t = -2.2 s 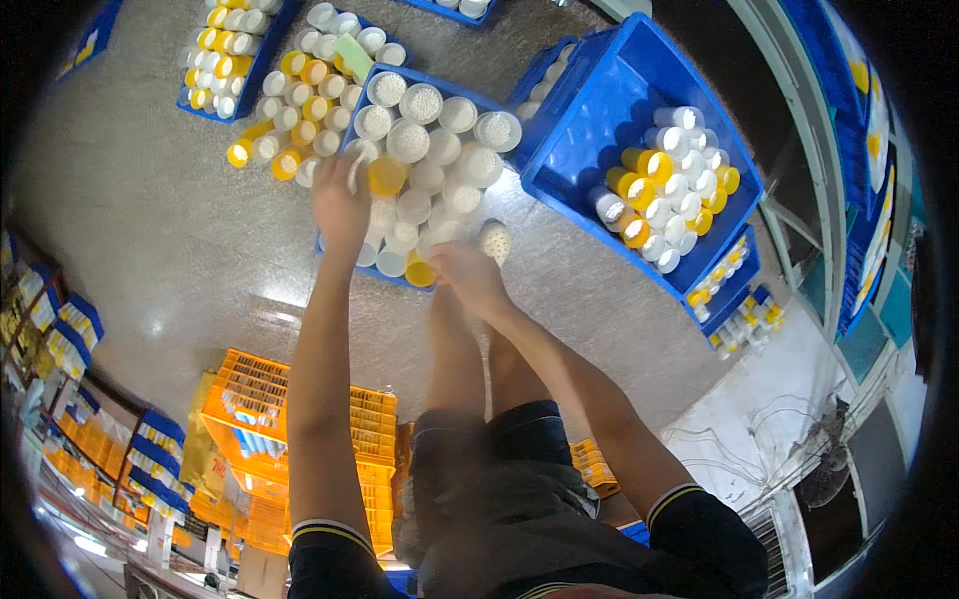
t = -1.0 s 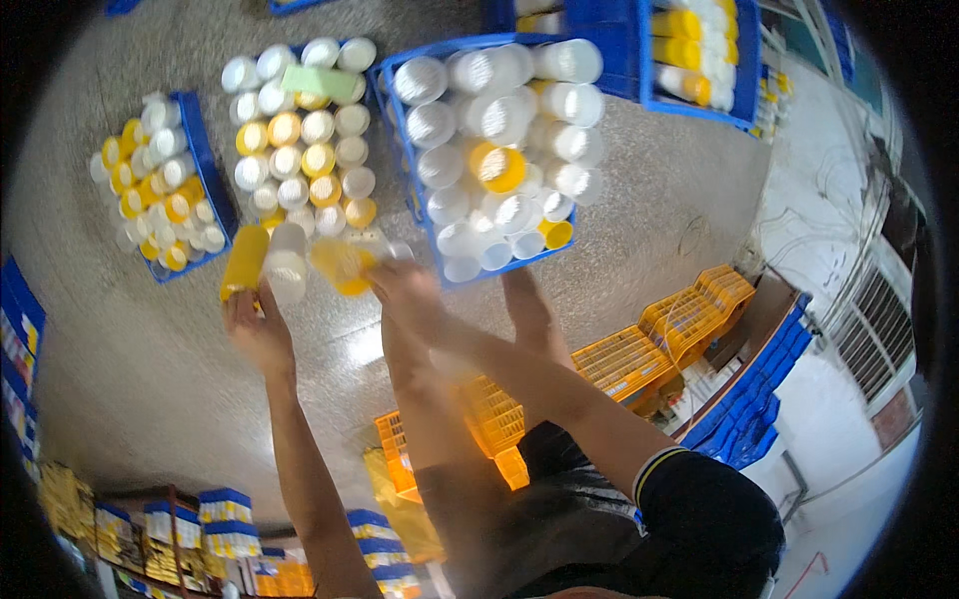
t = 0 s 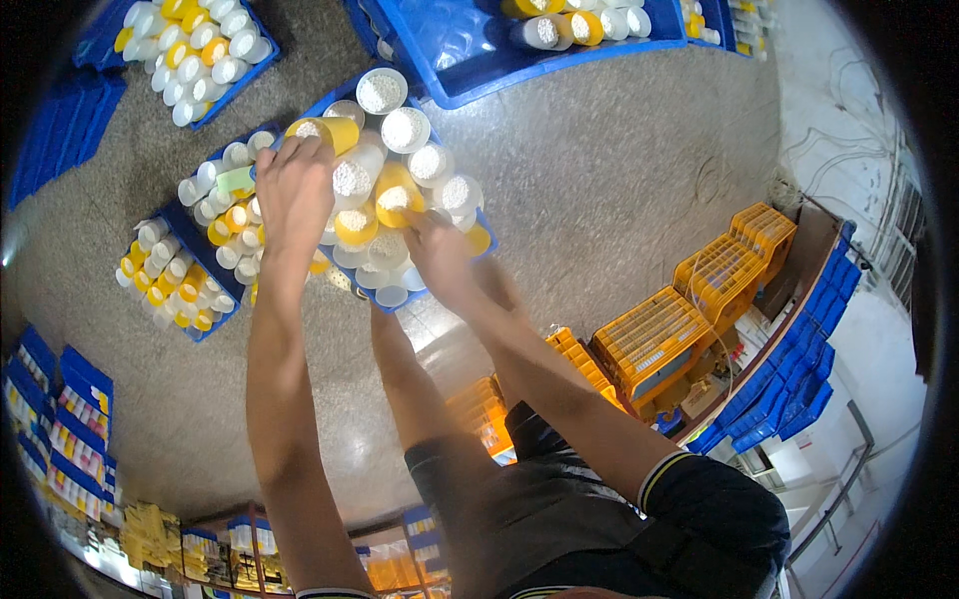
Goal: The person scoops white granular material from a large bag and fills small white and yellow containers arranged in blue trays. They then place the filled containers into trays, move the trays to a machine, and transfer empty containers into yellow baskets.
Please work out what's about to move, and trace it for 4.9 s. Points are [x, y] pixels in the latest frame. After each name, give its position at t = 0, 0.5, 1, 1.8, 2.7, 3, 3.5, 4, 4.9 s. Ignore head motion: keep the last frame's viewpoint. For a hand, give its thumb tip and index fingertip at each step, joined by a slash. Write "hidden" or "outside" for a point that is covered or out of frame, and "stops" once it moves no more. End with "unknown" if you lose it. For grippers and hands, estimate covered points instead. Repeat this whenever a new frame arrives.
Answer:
yellow and white cup pair: [339, 150] [351, 135] [343, 131] stops
yellow and white cup pair: [264, 293] [264, 293] [264, 293] [264, 293] [253, 273] [289, 197] stops
yellow and white cup pair: hidden hidden [305, 269] [305, 269] [322, 288] [349, 257] [341, 262] [363, 247] [340, 257]
left hand: [327, 161]/[329, 161] [351, 137]/[352, 133] [335, 245]/[335, 241] [283, 295]/[295, 302] [255, 299]/[251, 309] [285, 222]/[273, 229] [303, 217]/[296, 235] [319, 317]/[327, 335] [248, 317]/[254, 326]
right hand: [407, 235]/[409, 221] [427, 233]/[422, 220] [433, 225]/[424, 219] [324, 297]/[308, 287] [350, 313]/[345, 301] [355, 277]/[357, 262] [359, 287]/[358, 286] [377, 267]/[372, 262] [260, 352]/[246, 346]

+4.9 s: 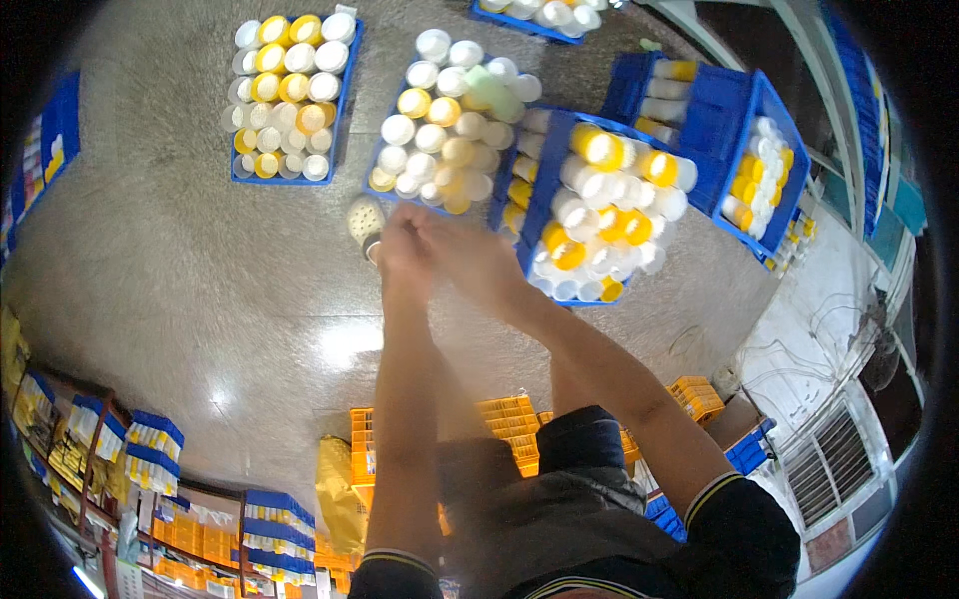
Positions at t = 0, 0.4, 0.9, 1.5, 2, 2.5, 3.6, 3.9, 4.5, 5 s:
pair of white cups: [240, 117] [246, 116] [249, 147] [588, 301] [591, 289] [578, 283] [566, 277] stops
yellow and white cup pair: [297, 117] [297, 116] [311, 136] [636, 308] [628, 283] [617, 281] [627, 283] stops
handful of white granules: hidden hidden hidden hidden hidden hidden [488, 316] [489, 313] [674, 308] hidden
left hand: [396, 202]/[406, 217] [256, 119]/[240, 137] [242, 163]/[232, 180] [541, 302]/[524, 314] [556, 281]/[534, 294] [552, 277]/[542, 294] [480, 294]/[487, 299] [481, 292]/[489, 295] [665, 295]/[679, 298] [820, 330]/[821, 320]
right hand: [440, 249]/[427, 230] [300, 137]/[297, 130] [320, 168]/[319, 160] [621, 325]/[620, 315] [618, 293]/[613, 279] [584, 283]/[585, 274] [540, 275]/[538, 271] [550, 286]/[546, 276] [709, 342]/[712, 331] [808, 313]/[805, 299]

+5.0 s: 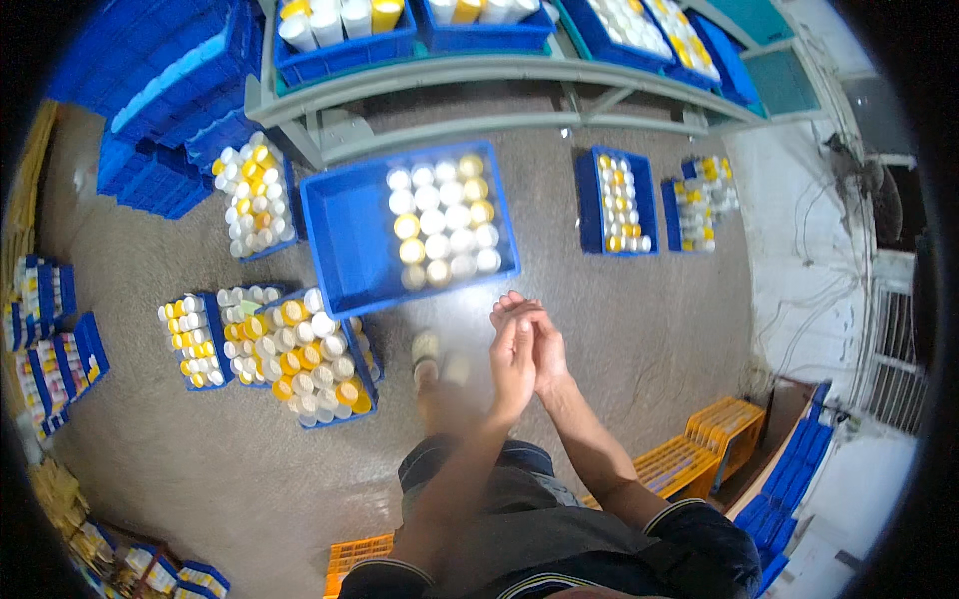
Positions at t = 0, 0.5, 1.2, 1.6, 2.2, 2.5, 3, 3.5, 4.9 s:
handful of white granules: hidden hidden [426, 289] [372, 346] [323, 370] [327, 361] [330, 363] [329, 365] [318, 363]
left hand: [520, 319]/[523, 304] [581, 144]/[571, 119] [300, 414]/[299, 411] [297, 407]/[301, 407] [316, 385]/[307, 384] [340, 395]/[341, 393] [337, 399]/[332, 395] [295, 411]/[295, 408] [301, 409]/[297, 406]
right hand: [532, 307]/[509, 296] [525, 149]/[497, 150] [415, 273]/[413, 292] [364, 330]/[362, 346] [314, 375]/[316, 379] [315, 357]/[319, 367] [317, 357]/[321, 369] [317, 361]/[322, 372] [308, 365]/[306, 368]

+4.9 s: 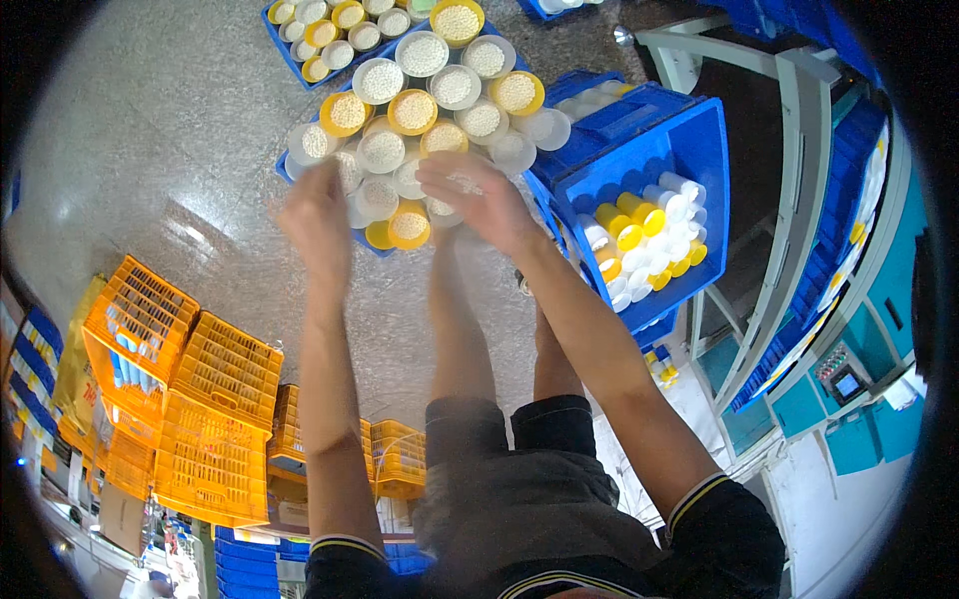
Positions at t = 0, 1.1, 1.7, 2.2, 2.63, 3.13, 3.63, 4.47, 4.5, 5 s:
handful of white granules: [465, 184] [495, 185] [479, 189] [508, 212] [572, 247] [807, 283] [870, 169] hidden hidden hidden
left hand: [338, 176]/[338, 165] [328, 125]/[331, 121] [459, 217]/[462, 199] [404, 178]/[402, 180] [598, 298]/[621, 275] [826, 303]/[839, 295] [844, 220]/[861, 199] [847, 216]/[858, 194] [847, 215]/[858, 193] [850, 211]/[862, 204]
right hand: [453, 168]/[432, 155] [503, 159]/[473, 157] [475, 170]/[447, 165] [513, 188]/[482, 187] [595, 225]/[558, 216] [818, 279]/[819, 261] [880, 200]/[875, 163] [848, 209]/[863, 194] [846, 207]/[862, 193] [861, 207]/[871, 195]

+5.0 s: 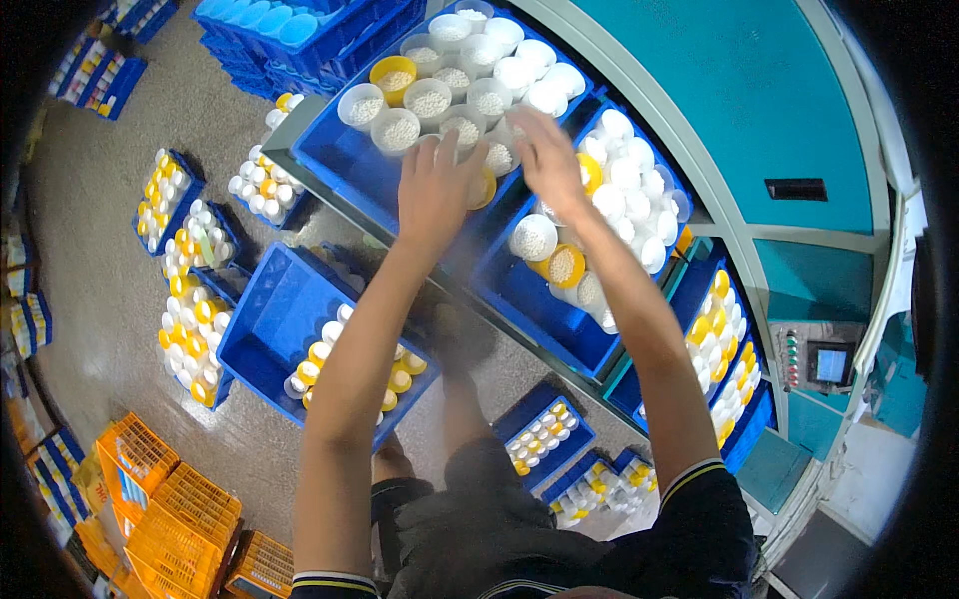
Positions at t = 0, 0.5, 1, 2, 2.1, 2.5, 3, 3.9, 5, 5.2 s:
bunch of white and yellow cups: [468, 177] [460, 170] [282, 353] [292, 346] [282, 358] stops
bunch of white cups: [502, 127] [507, 125] [368, 324] [319, 322] stops
pair of white cups: [554, 87] [554, 87] [554, 87] [538, 79] [558, 82] [588, 80] [320, 297] hidden [319, 291] [319, 291]
yellow and white cup pair: [379, 88] [379, 88] [379, 88] [379, 88] [379, 88] [379, 88] [379, 88] [379, 88] [195, 399] [221, 419]
bunch of white cups: [424, 102] [424, 102] [424, 102] [424, 102] [424, 102] [424, 102] [424, 102] [425, 108] [253, 312] [241, 318]
left hand: [463, 175]/[478, 141] [472, 169]/[477, 166] [284, 361]/[291, 350] [298, 382]/[294, 372] [311, 380]/[308, 372] [334, 374]/[328, 364] [331, 334]/[323, 313] [348, 182]/[349, 144] [201, 417]/[197, 404] [227, 443]/[223, 430]
right hand: [515, 141]/[507, 111] [530, 106]/[518, 98] [391, 323]/[362, 317] [509, 108]/[502, 81] [550, 84]/[550, 60] [581, 77]/[591, 67] [315, 307]/[320, 300] [420, 107]/[429, 92] [286, 311]/[289, 295] [264, 316]/[272, 307]

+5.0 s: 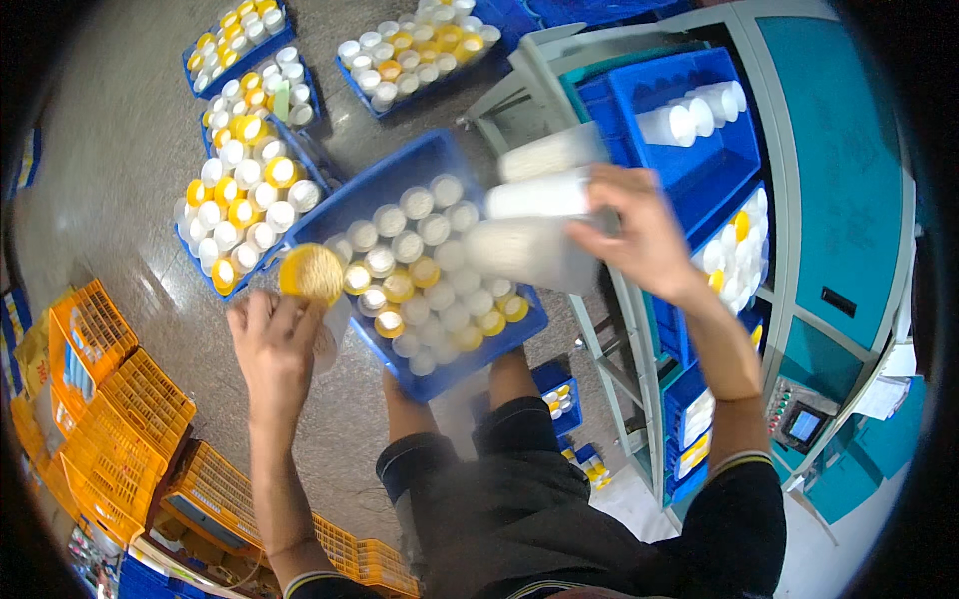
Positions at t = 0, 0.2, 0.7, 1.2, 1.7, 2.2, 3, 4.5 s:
yellow and white cup pair: [315, 292] [306, 324] [300, 289] [327, 246] [333, 235] [343, 225] [344, 225] [488, 166]
bunch of white cups: [542, 210] [392, 198] [393, 184] stops
left hand: [313, 323]/[316, 300] [302, 360]/[306, 342] [300, 315]/[301, 297] [321, 272]/[323, 262] [324, 256]/[326, 251] [332, 243]/[331, 241] [342, 244]/[340, 241] [494, 213]/[498, 193]
right hand: [571, 227]/[590, 214] [412, 206]/[428, 201] [387, 190]/[400, 188] [360, 278]/[363, 273] [368, 283]/[367, 279] [368, 284]/[362, 274] [398, 243]/[393, 234] [526, 269]/[526, 261]

